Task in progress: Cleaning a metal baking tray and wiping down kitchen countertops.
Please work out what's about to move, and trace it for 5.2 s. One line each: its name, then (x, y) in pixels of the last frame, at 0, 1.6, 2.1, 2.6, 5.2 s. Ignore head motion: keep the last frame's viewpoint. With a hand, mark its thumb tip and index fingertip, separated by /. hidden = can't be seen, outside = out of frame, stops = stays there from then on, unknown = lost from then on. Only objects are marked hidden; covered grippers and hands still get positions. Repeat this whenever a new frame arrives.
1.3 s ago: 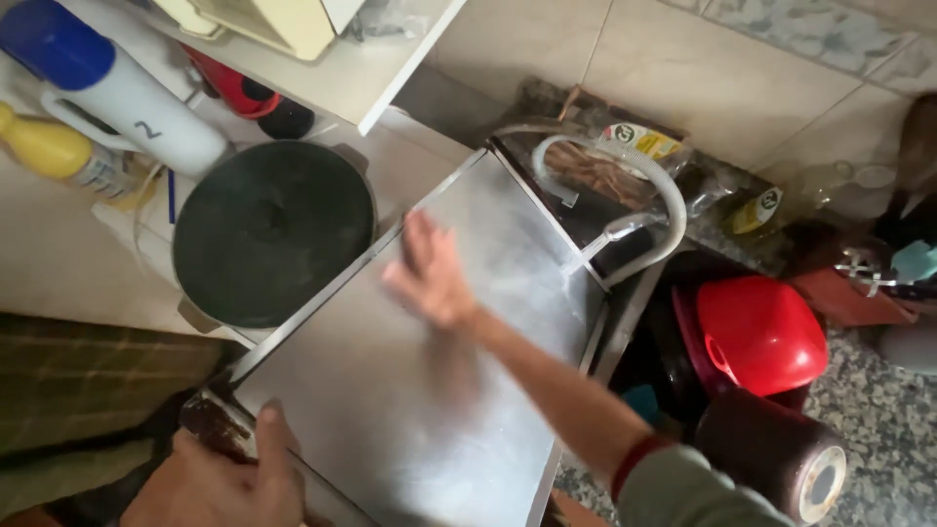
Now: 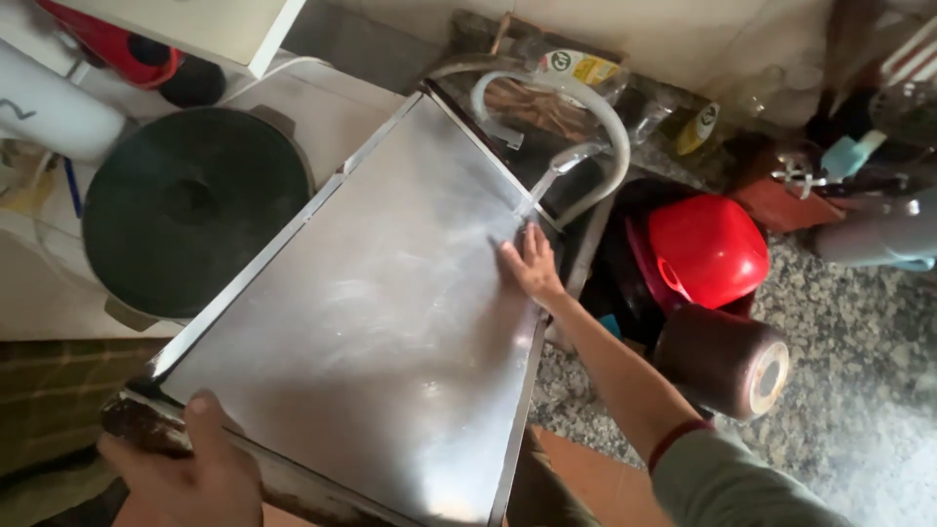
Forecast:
large metal baking tray: (378, 325) hidden hidden (280, 306) (329, 339)
yellow cleaning cloth: hidden (498, 246) (490, 247) (508, 252) (402, 243)
right hand: (498, 262)/(515, 235) (529, 267)/(534, 245) (500, 253)/(503, 251) (521, 244)/(523, 237) (393, 252)/(378, 245)

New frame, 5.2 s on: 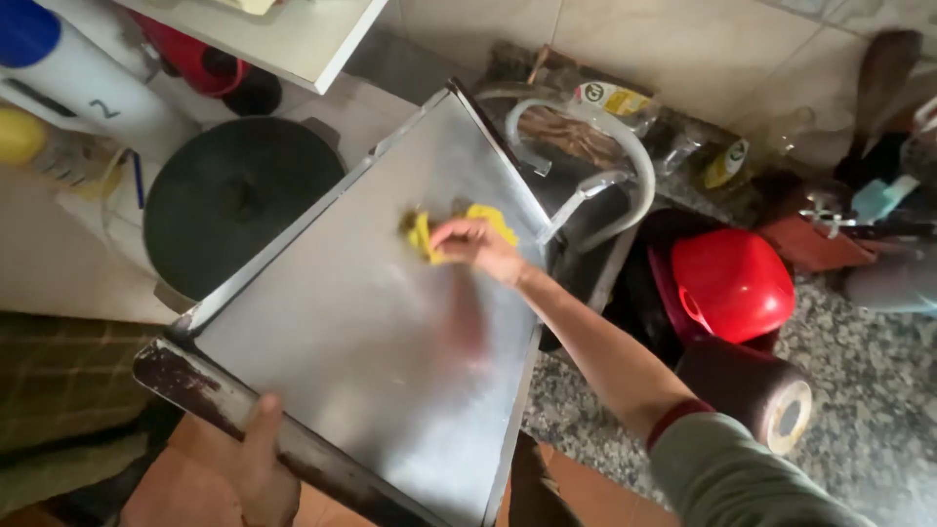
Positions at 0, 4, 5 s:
large metal baking tray: (388, 307) (470, 266) (528, 258)
yellow cleaning cloth: (457, 233) (587, 201) (584, 183)
left hand: (269, 399)/(220, 365) (360, 238)/(376, 198) (579, 188)/(572, 165)
right hand: (448, 240)/(435, 233) (592, 210)/(602, 196) (594, 190)/(606, 181)

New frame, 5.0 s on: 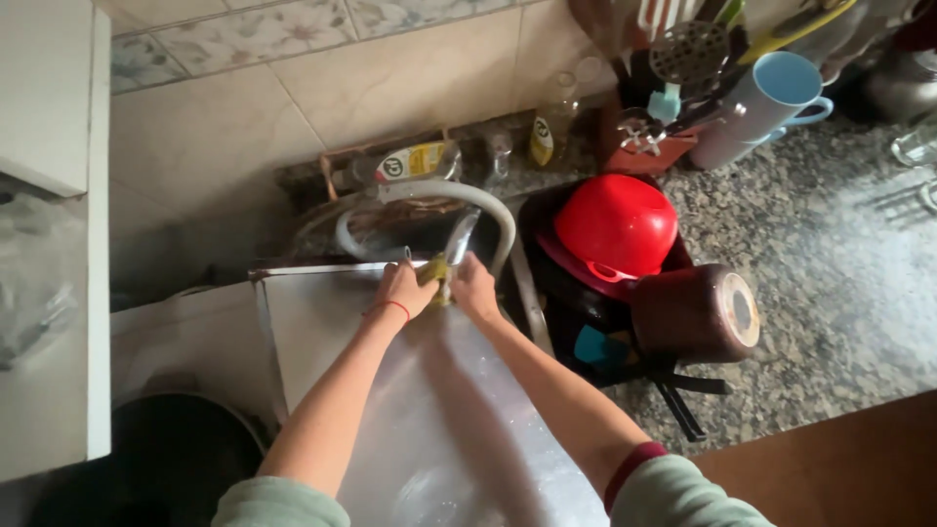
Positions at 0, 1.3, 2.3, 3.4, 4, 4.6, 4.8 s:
yellow cleaning cloth: (436, 277) (417, 337) hidden (426, 287) (401, 290) (367, 284) (373, 307)
left hand: (436, 282)/(416, 267) (458, 340)/(453, 336) (443, 316)/(443, 309) (444, 313)/(418, 277) (378, 274)/(396, 259) (327, 277)/(345, 251) (354, 285)/(370, 282)
right hand: (447, 280)/(450, 263) (443, 325)/(413, 293) (456, 351)/(464, 341) (461, 271)/(451, 253) (450, 310)/(442, 273) (410, 287)/(396, 277) (409, 269)/(400, 268)

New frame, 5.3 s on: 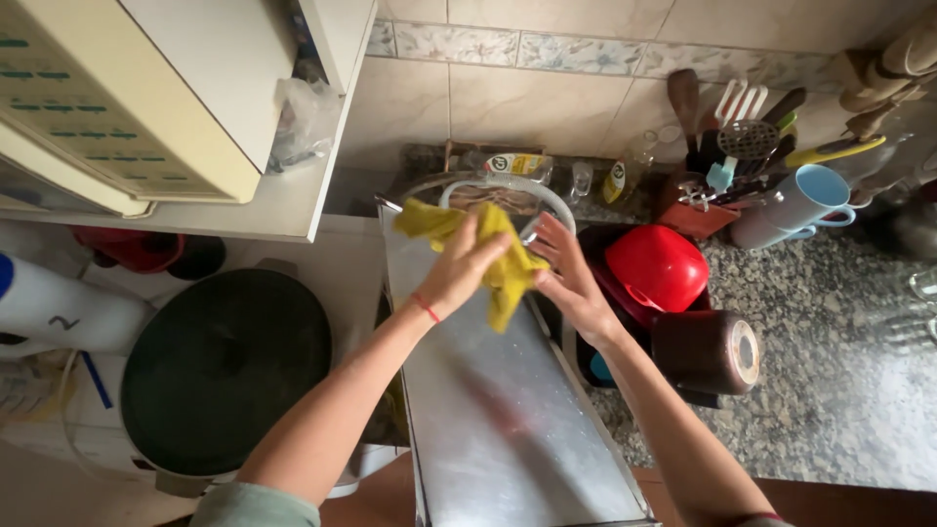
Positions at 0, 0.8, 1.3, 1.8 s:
yellow cleaning cloth: (483, 249) (513, 238) (552, 253) (613, 211)
left hand: (496, 226)/(497, 218) (479, 193)/(545, 187) (504, 205)/(553, 193) (539, 128)/(607, 108)
right hand: (542, 265)/(540, 232) (606, 187)/(551, 150) (574, 67)/(555, 62) (622, 222)/(577, 173)

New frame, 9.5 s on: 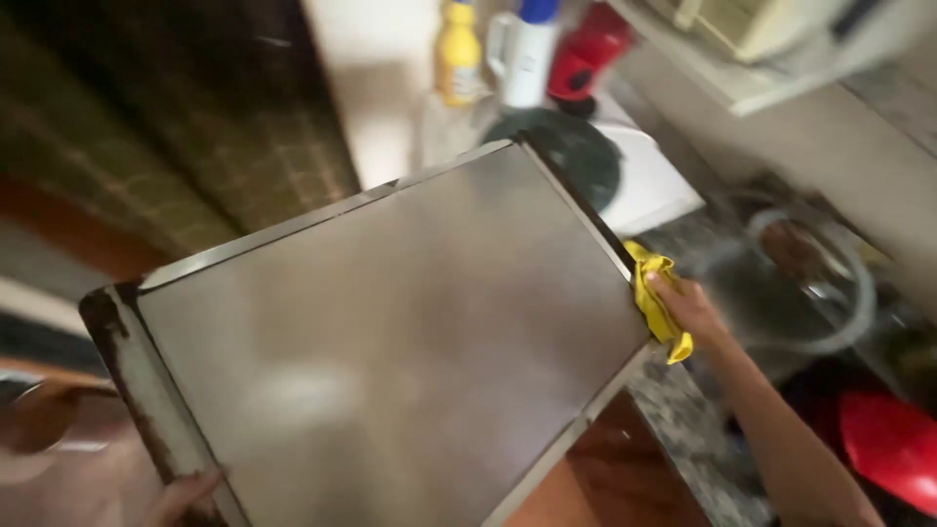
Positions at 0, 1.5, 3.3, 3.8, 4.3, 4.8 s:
large metal baking tray: (388, 337) outside outside outside outside outside
yellow cleaning cloth: (656, 300) (275, 487) hidden outside outside outside
right hand: (650, 275)/(653, 289) (237, 494)/(254, 504) unknown

